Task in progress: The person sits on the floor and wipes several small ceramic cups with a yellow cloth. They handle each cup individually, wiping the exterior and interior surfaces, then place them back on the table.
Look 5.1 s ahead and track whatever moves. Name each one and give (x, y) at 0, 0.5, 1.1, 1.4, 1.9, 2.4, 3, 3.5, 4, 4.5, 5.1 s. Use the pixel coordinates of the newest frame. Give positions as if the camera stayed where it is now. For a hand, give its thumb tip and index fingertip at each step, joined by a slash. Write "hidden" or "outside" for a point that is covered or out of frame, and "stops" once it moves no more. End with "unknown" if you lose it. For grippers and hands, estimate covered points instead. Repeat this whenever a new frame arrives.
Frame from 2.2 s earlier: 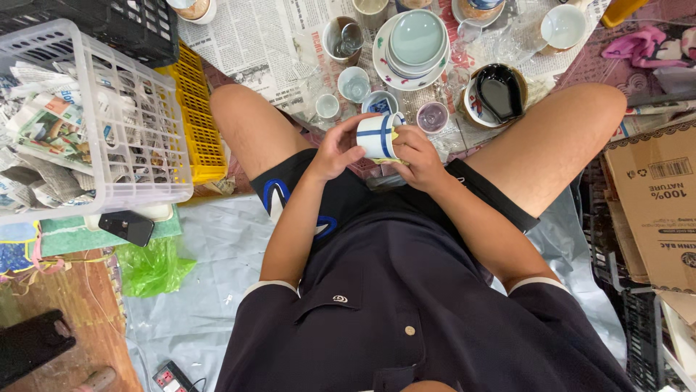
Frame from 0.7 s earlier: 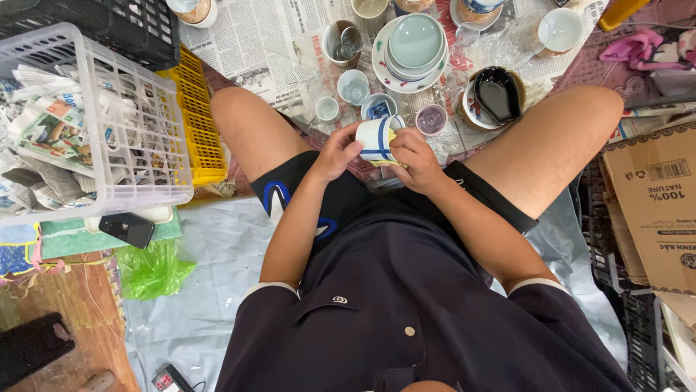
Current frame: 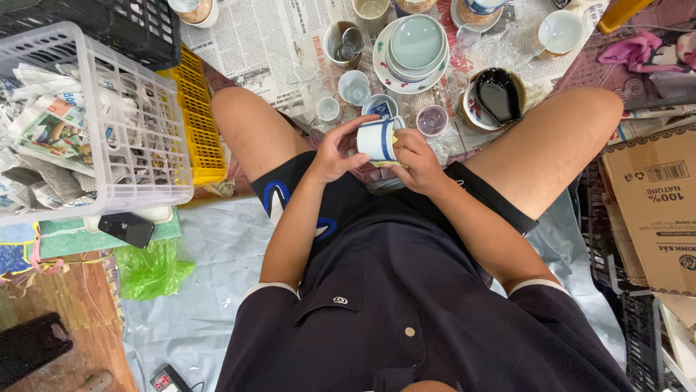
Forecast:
left hand: (367, 158)/(375, 117) (362, 150)/(373, 115) (362, 144)/(373, 122) (367, 152)/(376, 119) (374, 160)/(374, 115) (376, 162)/(372, 116) (363, 140)/(374, 126) (365, 150)/(375, 121) (371, 155)/(374, 115) (375, 158)/(374, 114) (377, 160)/(372, 116)

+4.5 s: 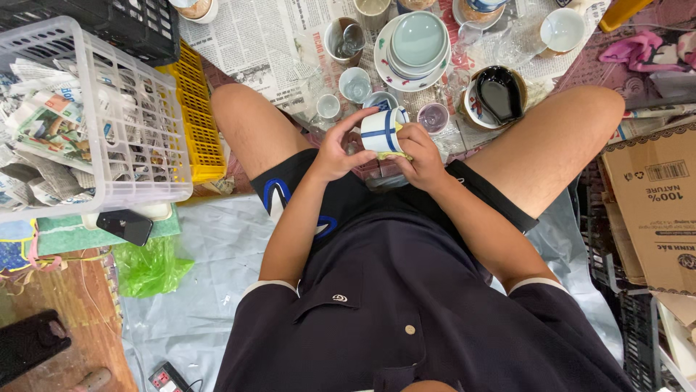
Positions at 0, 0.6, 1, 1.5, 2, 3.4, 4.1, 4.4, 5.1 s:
white cup with blue stripes: (380, 132) (380, 131) (377, 128) (364, 117) (359, 134) (369, 143) (370, 131) (363, 148) (357, 141)
yellow cloth: (396, 150) (397, 147) (398, 137) (398, 126) (386, 135) (389, 149) (389, 140) (378, 147) (391, 128)
left hand: (375, 155)/(375, 110) (377, 157)/(372, 112) (374, 149)/(367, 113) (364, 144)/(350, 101) (346, 145)/(361, 113) (352, 157)/(373, 120) (372, 156)/(365, 112) (371, 171)/(370, 120) (369, 178)/(361, 112)
right hand: (387, 157)/(388, 145) (387, 155)/(391, 144) (386, 153)/(390, 141) (397, 153)/(396, 133) (390, 159)/(387, 143) (392, 163)/(390, 156) (395, 154)/(393, 144) (385, 168)/(382, 156) (380, 167)/(385, 136)

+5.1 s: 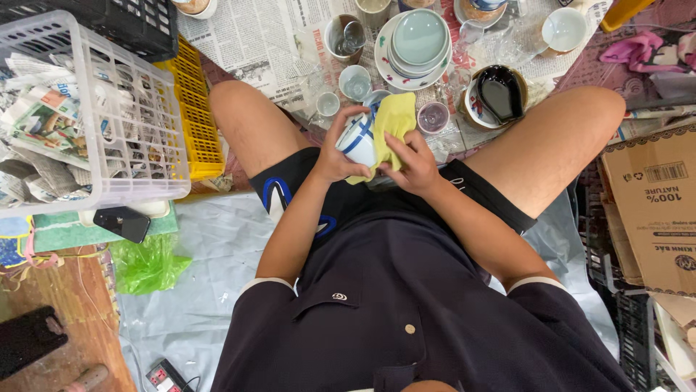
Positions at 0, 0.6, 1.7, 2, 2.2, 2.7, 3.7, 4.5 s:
white cup with blue stripes: (359, 139) (360, 142) (373, 138) (383, 147) (385, 148) (371, 134) (383, 146) (379, 155)
yellow cloth: (393, 127) (382, 135) (379, 163) (374, 176) (374, 178) (396, 144) (387, 175) (400, 167)
left hand: (371, 177)/(363, 111) (343, 143)/(369, 120) (382, 161)/(362, 117) (382, 169)/(373, 124) (383, 170)/(375, 125) (369, 154)/(362, 113) (379, 164)/(380, 119) (381, 172)/(391, 138)
right hand: (381, 166)/(387, 135) (393, 146)/(382, 128) (379, 159)/(389, 115) (372, 171)/(395, 109) (373, 169)/(384, 115) (380, 158)/(401, 107) (375, 172)/(394, 121) (412, 143)/(415, 138)

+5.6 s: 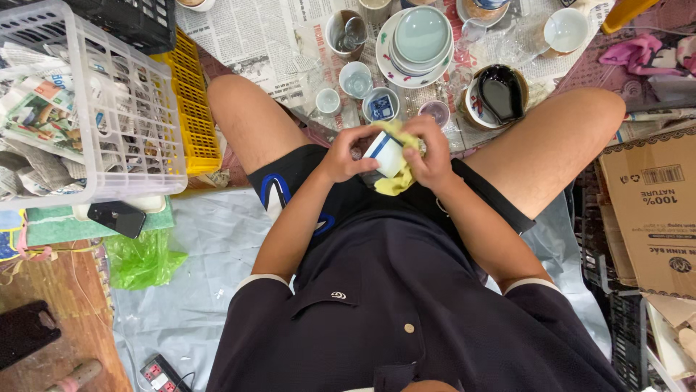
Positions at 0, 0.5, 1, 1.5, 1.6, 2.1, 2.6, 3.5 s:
white cup with blue stripes: (385, 154) (381, 164) (393, 149) outside outside outside outside outside
yellow cloth: (400, 171) (385, 159) (408, 156) (449, 74) (447, 65) (406, 90) (406, 95) (407, 88)
left hand: (377, 164)/(385, 131) (373, 166)/(381, 137) (400, 176)/(383, 121) (351, 30)/outside outside outside outside outside
right hand: (399, 145)/(400, 127) (370, 174)/(384, 149) (417, 146)/(410, 130) (475, 65)/(448, 49) (465, 62)/(439, 39) (419, 81)/(403, 64) (422, 84)/(405, 72) (418, 79)/(405, 59)

